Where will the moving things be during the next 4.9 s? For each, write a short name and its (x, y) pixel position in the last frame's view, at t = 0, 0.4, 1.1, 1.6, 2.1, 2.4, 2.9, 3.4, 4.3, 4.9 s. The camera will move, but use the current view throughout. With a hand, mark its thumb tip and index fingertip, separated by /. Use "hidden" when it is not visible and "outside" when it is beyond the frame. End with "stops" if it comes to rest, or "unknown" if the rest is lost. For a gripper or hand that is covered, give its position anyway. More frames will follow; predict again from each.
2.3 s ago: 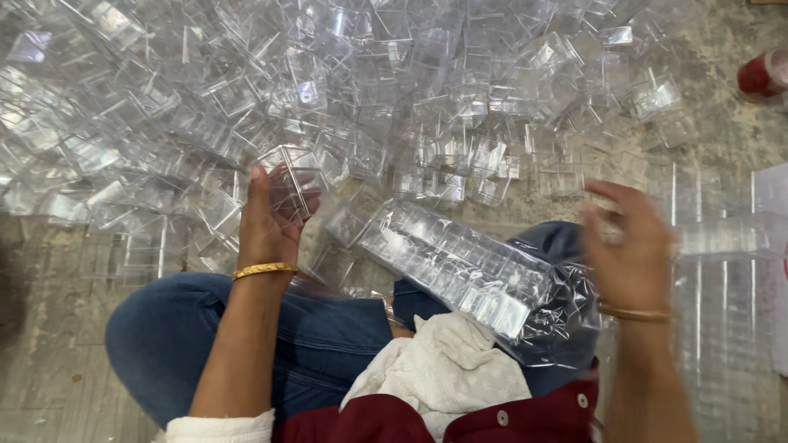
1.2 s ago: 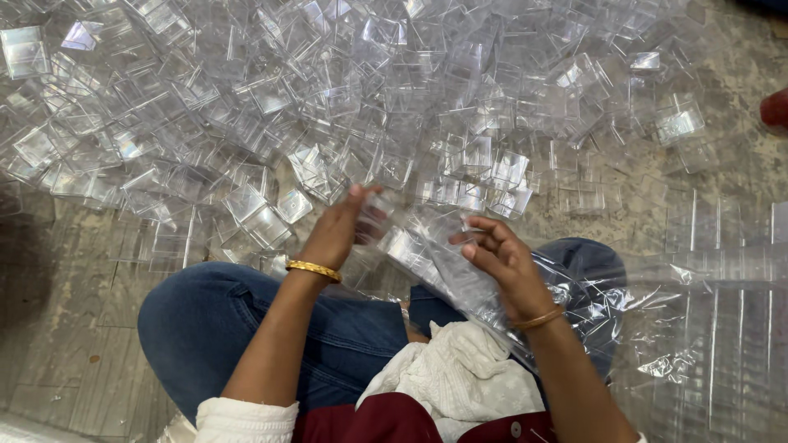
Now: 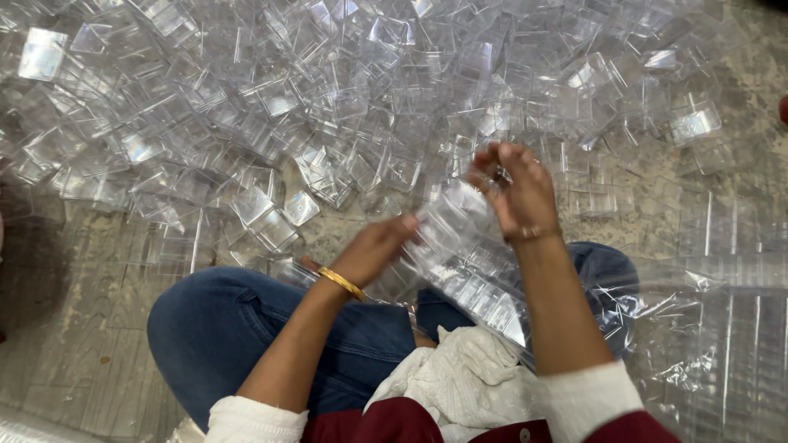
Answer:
row of clear plastic boxes: (446, 224) (409, 218) (429, 258) (422, 273) (417, 274) (412, 273) (424, 264) (418, 265) (434, 259) (431, 262)
left hand: (409, 224)/(421, 234) (374, 202)/(403, 192) (421, 255)/(417, 233) (431, 243)/(424, 197) (421, 229)/(416, 185) (415, 226)/(410, 183) (427, 237)/(421, 199) (422, 231)/(413, 197) (435, 244)/(430, 202) (433, 242)/(430, 189)
right hand: (486, 153)/(480, 153) (405, 195)/(398, 191) (459, 229)/(487, 177) (455, 236)/(452, 208) (512, 217)/(510, 174) (510, 218)/(488, 186) (447, 210)/(450, 180) (486, 181)/(464, 135) (467, 201)/(476, 175) (502, 220)/(516, 183)

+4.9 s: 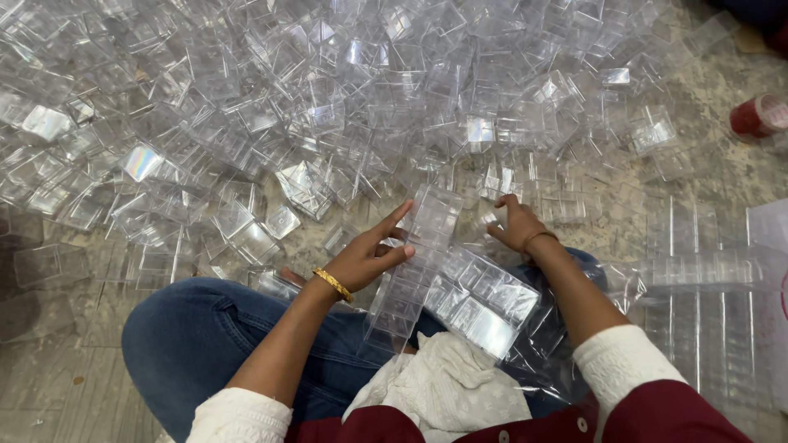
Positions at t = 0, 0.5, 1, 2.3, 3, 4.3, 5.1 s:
row of clear plastic boxes: (411, 271) (412, 269) (426, 263) (460, 277) (473, 289) (504, 308) (655, 304)
left hand: (412, 251)/(408, 200) (411, 250)/(408, 200) (419, 259)/(419, 212) (377, 276)/(359, 207) (355, 239)/(367, 225) (394, 272)/(414, 240) (548, 233)/(557, 232)
right hand: (481, 229)/(493, 193) (483, 203)/(455, 166) (488, 202)/(479, 163) (539, 319)/(553, 264) (555, 339)/(578, 292) (560, 353)/(579, 304) (706, 389)/(731, 340)

